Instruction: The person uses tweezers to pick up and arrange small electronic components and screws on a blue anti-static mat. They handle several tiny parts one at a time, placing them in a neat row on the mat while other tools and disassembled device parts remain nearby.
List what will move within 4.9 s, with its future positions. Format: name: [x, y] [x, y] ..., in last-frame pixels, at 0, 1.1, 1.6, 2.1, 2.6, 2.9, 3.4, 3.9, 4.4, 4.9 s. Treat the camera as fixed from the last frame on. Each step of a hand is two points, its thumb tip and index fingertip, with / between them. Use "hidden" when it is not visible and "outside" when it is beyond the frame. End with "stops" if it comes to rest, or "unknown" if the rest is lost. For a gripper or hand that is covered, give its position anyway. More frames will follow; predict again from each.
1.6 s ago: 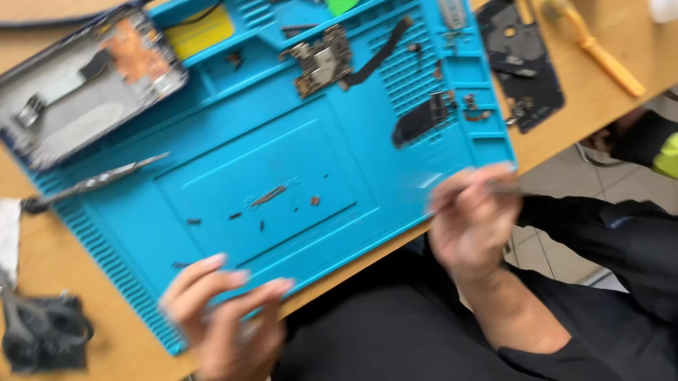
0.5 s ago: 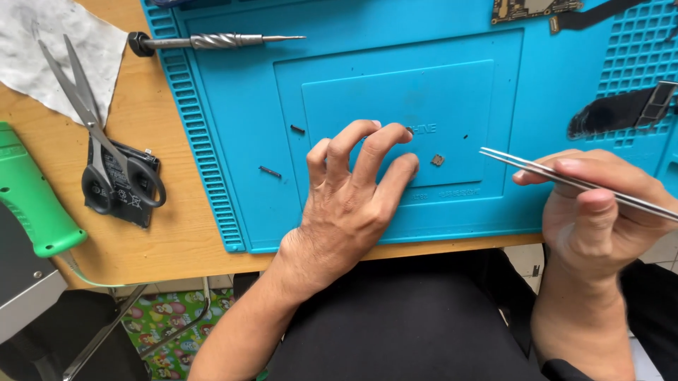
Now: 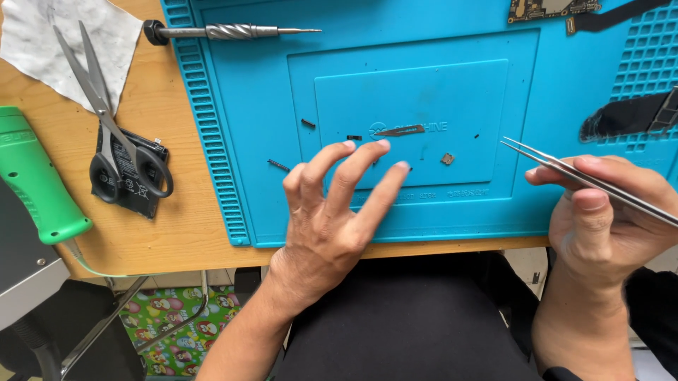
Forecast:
metal tweezers: [591, 182] [609, 139] [596, 149] [590, 154] [586, 156] [584, 157] [561, 179] [554, 176] stops
tiny black screw: [477, 137] [477, 137] [477, 137] [477, 137] [475, 139] [475, 139] [450, 159] [448, 158] hidden hidden
left hand: [378, 171]/[402, 169] [389, 122]/[420, 103] [327, 223]/[328, 219] [325, 212]/[325, 212] stops
right hand: [587, 191]/[585, 160] [575, 136]/[577, 125] [554, 143]/[559, 135] [544, 152]/[550, 136] [540, 156]/[547, 139] [539, 156]/[543, 141] [511, 175]/[516, 165] stops

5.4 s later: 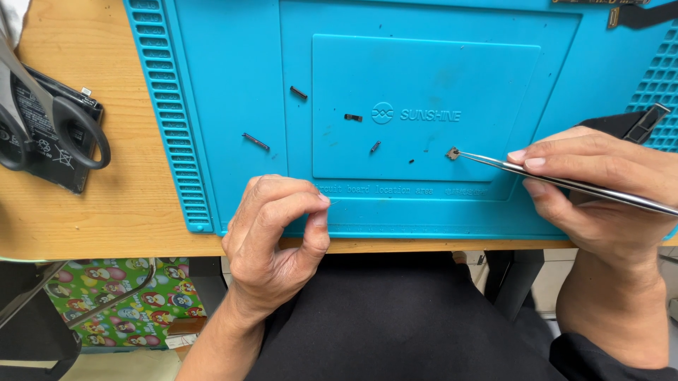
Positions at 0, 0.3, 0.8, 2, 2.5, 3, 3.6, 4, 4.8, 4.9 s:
metal tweezers: [572, 183] [572, 184] [571, 183] [517, 163] [517, 163] stops
scalpel blade: hidden hidden hidden [361, 180] [364, 179] [365, 180] [380, 168] [381, 167] [385, 174] [384, 172]
tiny black rubber piece: [411, 161] [411, 161] [411, 161] [402, 163] [401, 162] [399, 161] stops
left hand: [320, 204]/[320, 203] [321, 206]/[321, 203] [321, 204]/[322, 202] [350, 181]/[352, 184] [352, 180]/[353, 185] [354, 180]/[355, 184] [373, 174]/[371, 174] [373, 174]/[372, 172] [374, 181]/[377, 183] [372, 180]/[376, 181]
right hand: [522, 173]/[529, 165] [523, 172]/[529, 165] [523, 173]/[529, 165] [479, 176]/[470, 160] stops

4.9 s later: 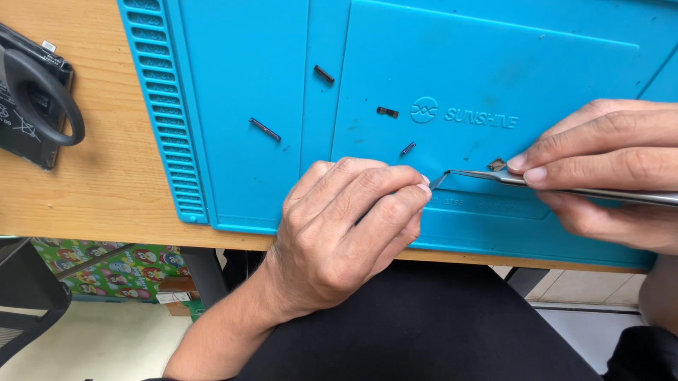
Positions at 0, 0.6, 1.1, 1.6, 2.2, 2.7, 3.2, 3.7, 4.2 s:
metal tweezers: [586, 190] [585, 199] [592, 200] [604, 181] [598, 202] stops
scalpel blade: [434, 185] [432, 185] [428, 183] [443, 168] [441, 168] [440, 167] [439, 166] hidden hidden
flat black bracket: [387, 111] [387, 111] [387, 111] hidden hidden hidden hidden [403, 126] [406, 126]
tiny black rubber piece: [447, 173] [447, 172] [455, 168] [470, 167] [468, 166] [467, 166] [467, 166] [468, 162] [473, 162]
left hand: [419, 195]/[421, 194] [415, 185]/[412, 198] [404, 183]/[408, 194] [430, 152]/[445, 172] [431, 151]/[436, 175] [427, 149]/[436, 175] [430, 147]/[436, 173] [441, 162]/[454, 173] [453, 164]/[457, 172]
right hand: [530, 195]/[525, 178] [529, 205]/[516, 186] [542, 205]/[534, 180] [577, 188]/[564, 165] [550, 202]/[546, 184] [558, 206]/[554, 191] [555, 201]/[552, 183] [558, 201]/[553, 189] [556, 203]/[551, 189]

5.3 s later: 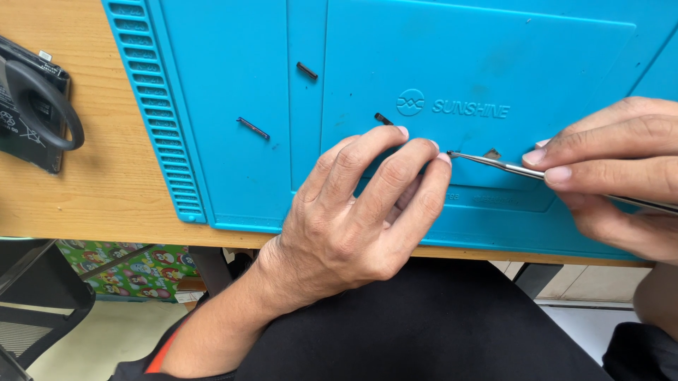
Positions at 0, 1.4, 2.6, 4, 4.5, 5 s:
metal tweezers: [588, 189] [587, 188] [588, 186] [588, 190] [651, 153] outside
scalpel blade: hidden hidden hidden hidden [451, 160] [444, 179]
flat black bracket: [383, 120] [383, 120] [383, 120] [383, 120] [391, 122] [422, 144]
left hand: [436, 156]/[440, 161] [439, 157]/[439, 159] [435, 156]/[441, 159] [437, 156]/[441, 160] [430, 152]/[433, 162] [424, 184]/[430, 206]

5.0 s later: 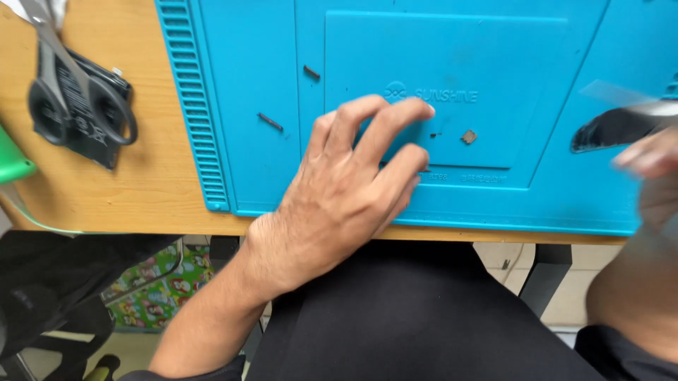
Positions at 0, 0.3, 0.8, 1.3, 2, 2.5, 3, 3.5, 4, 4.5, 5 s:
metal tweezers: [657, 108] [633, 224] [629, 245] [593, 253] [599, 176] [561, 164] [555, 159] [559, 180] [563, 173] [621, 193] [578, 171]
scalpel blade: [419, 148] [417, 156] [414, 169] stops
flat black bracket: [394, 117] [410, 127] [435, 143] [435, 143] [437, 145] [438, 153] stops
left hand: [400, 153]/[404, 167] [517, 198]/[483, 202] [453, 226]/[429, 263] [437, 227]/[408, 257] [399, 138]/[418, 151] [416, 149]/[417, 159] [418, 148]/[415, 160] [418, 149]/[418, 157] [416, 151]/[419, 158] [463, 249]/[472, 241] [401, 169]/[398, 153]
right hand: outside/[641, 168] [559, 220]/[553, 185] [537, 252]/[534, 219] [479, 264]/[479, 227] [544, 174]/[551, 144] [489, 154]/[496, 138] [484, 150]/[488, 142] [481, 162]/[479, 149] [484, 172]/[475, 151] [559, 212]/[535, 197] [494, 167]/[502, 148]

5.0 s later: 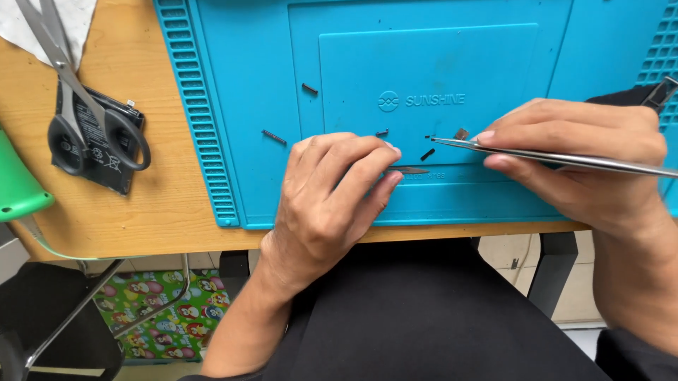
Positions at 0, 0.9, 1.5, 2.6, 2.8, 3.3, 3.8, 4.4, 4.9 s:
metal tweezers: [559, 158] [535, 165] [554, 118] [597, 192] [650, 174] [618, 322] [599, 320] [591, 326] [568, 338]
tiny black rubber piece: [427, 137] [426, 137] [437, 143] hidden hidden [472, 287] [474, 292] [464, 283] hidden
left hand: [396, 170]/[391, 156] [394, 162]/[388, 147] [397, 164]/[392, 150] [476, 253]/[464, 254] [449, 260]/[442, 255] [468, 295]/[463, 281] [472, 302]/[459, 289] [465, 294]/[452, 276] [457, 288]/[448, 271]
right hand: [483, 162]/[488, 143] [467, 162]/[461, 143] [493, 136]/[481, 126] [594, 193]/[527, 197] [672, 162]/[633, 157] [482, 286]/[475, 264] [481, 287]/[476, 277] [482, 286]/[464, 268] [474, 288]/[461, 272]

